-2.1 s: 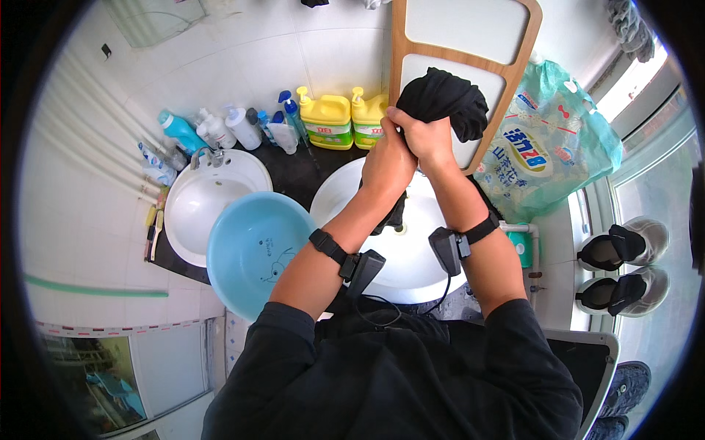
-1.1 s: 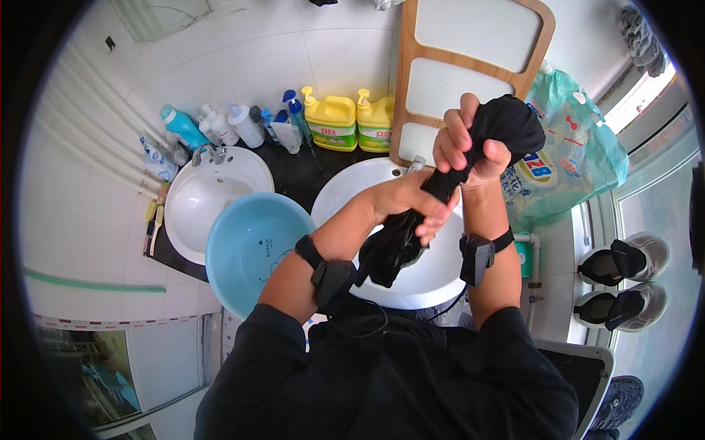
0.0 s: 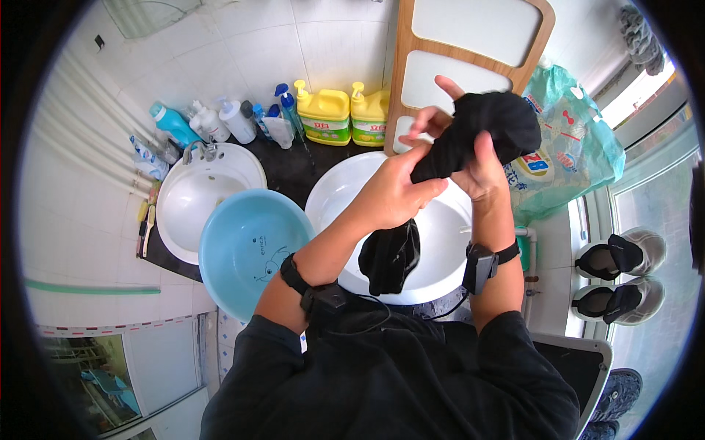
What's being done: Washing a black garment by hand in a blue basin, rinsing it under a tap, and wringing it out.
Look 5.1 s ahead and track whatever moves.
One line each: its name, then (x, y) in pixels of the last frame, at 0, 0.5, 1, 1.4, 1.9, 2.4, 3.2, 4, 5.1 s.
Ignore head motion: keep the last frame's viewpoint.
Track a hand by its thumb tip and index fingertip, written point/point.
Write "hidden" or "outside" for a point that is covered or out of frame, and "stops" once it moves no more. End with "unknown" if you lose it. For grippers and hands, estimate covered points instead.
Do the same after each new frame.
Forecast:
black garment: (457, 143) (438, 180) (469, 170) (433, 153) (430, 169) (479, 144) (442, 170) (460, 160) (483, 166)
left hand: (442, 182)/(437, 166) (444, 204)/(434, 205) (415, 174)/(403, 158) (424, 193)/(428, 193) (431, 193)/(428, 188) (431, 170)/(424, 161) (441, 204)/(440, 197) (444, 201)/(446, 202) (409, 181)/(407, 169)
right hand: (484, 139)/(433, 84) (470, 132)/(458, 120) (420, 110)/(423, 110) (445, 173)/(407, 110) (451, 115)/(445, 106) (432, 110)/(433, 104) (452, 124)/(452, 113) (443, 181)/(423, 122) (448, 125)/(445, 122)

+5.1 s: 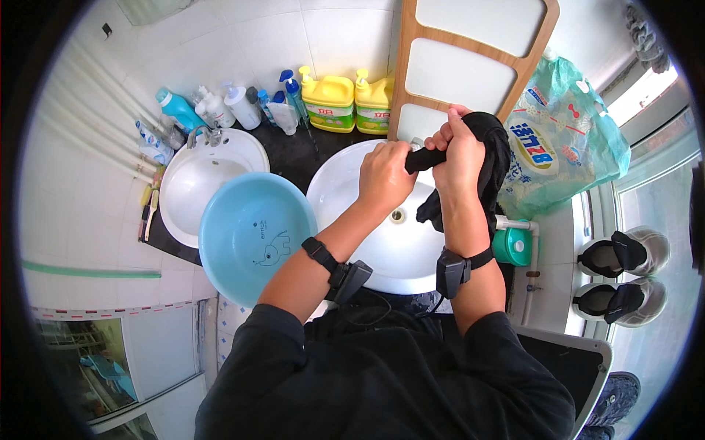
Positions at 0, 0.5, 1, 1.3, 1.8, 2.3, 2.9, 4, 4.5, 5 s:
black garment: (487, 154) (444, 175) (442, 179) (482, 162) (483, 164) (477, 165) (449, 200) (439, 193) (445, 190) (449, 154)
left hand: (412, 167)/(410, 155) (390, 180)/(422, 189) (427, 212)/(433, 201) (411, 193)/(405, 175) (408, 169)/(409, 150) (400, 146)/(409, 144) (395, 143)/(393, 139) (385, 125)/(409, 136) (386, 136)/(409, 146) (389, 112)/(423, 127)
right hand: (451, 111)/(449, 109) (454, 115)/(450, 111) (451, 122)/(445, 116) (440, 128)/(439, 125) (452, 127)/(449, 124) (434, 136)/(430, 131) (419, 162)/(407, 149) (397, 191)/(391, 156) (403, 180)/(395, 143) (399, 138)/(393, 130)

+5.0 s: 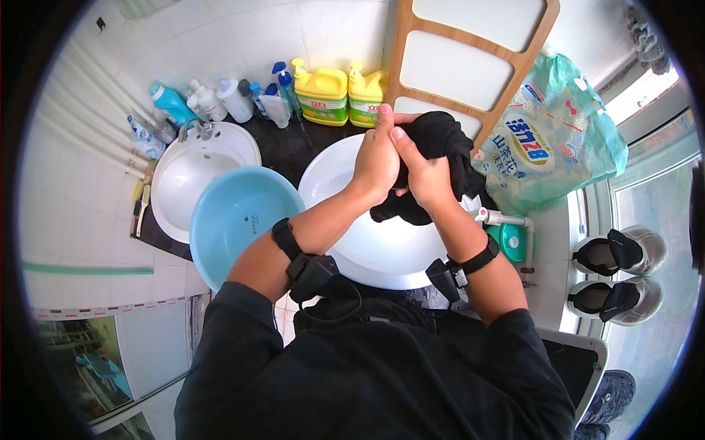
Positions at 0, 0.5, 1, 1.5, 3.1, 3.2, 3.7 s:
black garment: (444, 148) (443, 157) (407, 156) (413, 174) (179, 424) (180, 423) outside
left hand: (382, 104)/(417, 120) (380, 124)/(405, 137) (337, 153)/(364, 165) (284, 156)/(334, 160) (167, 431)/(158, 416) (167, 430)/(158, 414) outside
right hand: (392, 132)/(387, 124) (393, 129)/(385, 132) (422, 96)/(408, 86) (403, 103)/(399, 106) (153, 385)/(139, 382) (154, 381)/(140, 378) (143, 403)/(137, 393)

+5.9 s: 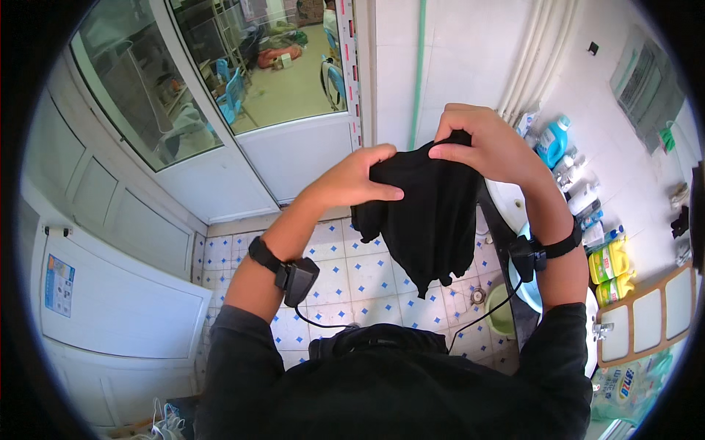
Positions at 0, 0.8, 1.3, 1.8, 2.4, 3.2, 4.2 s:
black garment: (424, 214) (397, 186) (366, 189) (364, 212) (364, 176) (331, 118) (410, 73)
white-framed glass door: (275, 99) (275, 99) (275, 99) (275, 99) (275, 99) (275, 99) (286, 65)
left hand: (401, 194)/(403, 169) (366, 161)/(367, 142) (316, 160)/(290, 144) (295, 178)/(308, 154) (303, 114)/(295, 110) (280, 67)/(265, 73) (343, 58)/(344, 59)
right hand: (434, 154)/(442, 144) (451, 139)/(457, 126) (446, 145)/(455, 132) (425, 163)/(427, 148) (434, 122)/(445, 125) (408, 48)/(415, 59) (437, 26)/(429, 31)

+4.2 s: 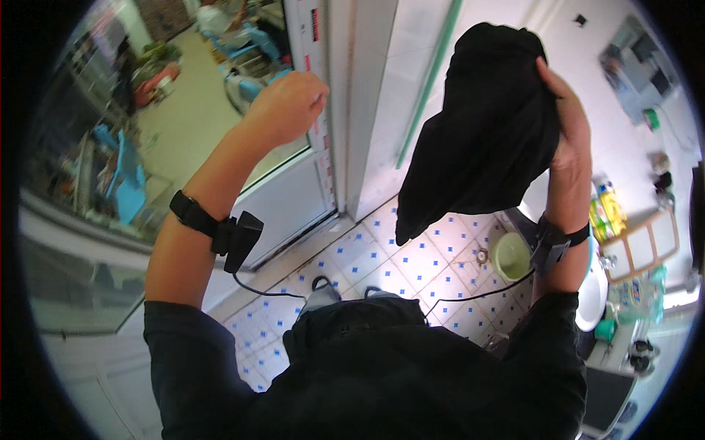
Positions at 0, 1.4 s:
black garment: (485, 132) (501, 186)
white-framed glass door: (209, 137) (150, 154)
left hand: (319, 94)/(316, 92) (227, 150)/(227, 140)
right hand: (537, 64)/(510, 60) (564, 165)/(569, 148)

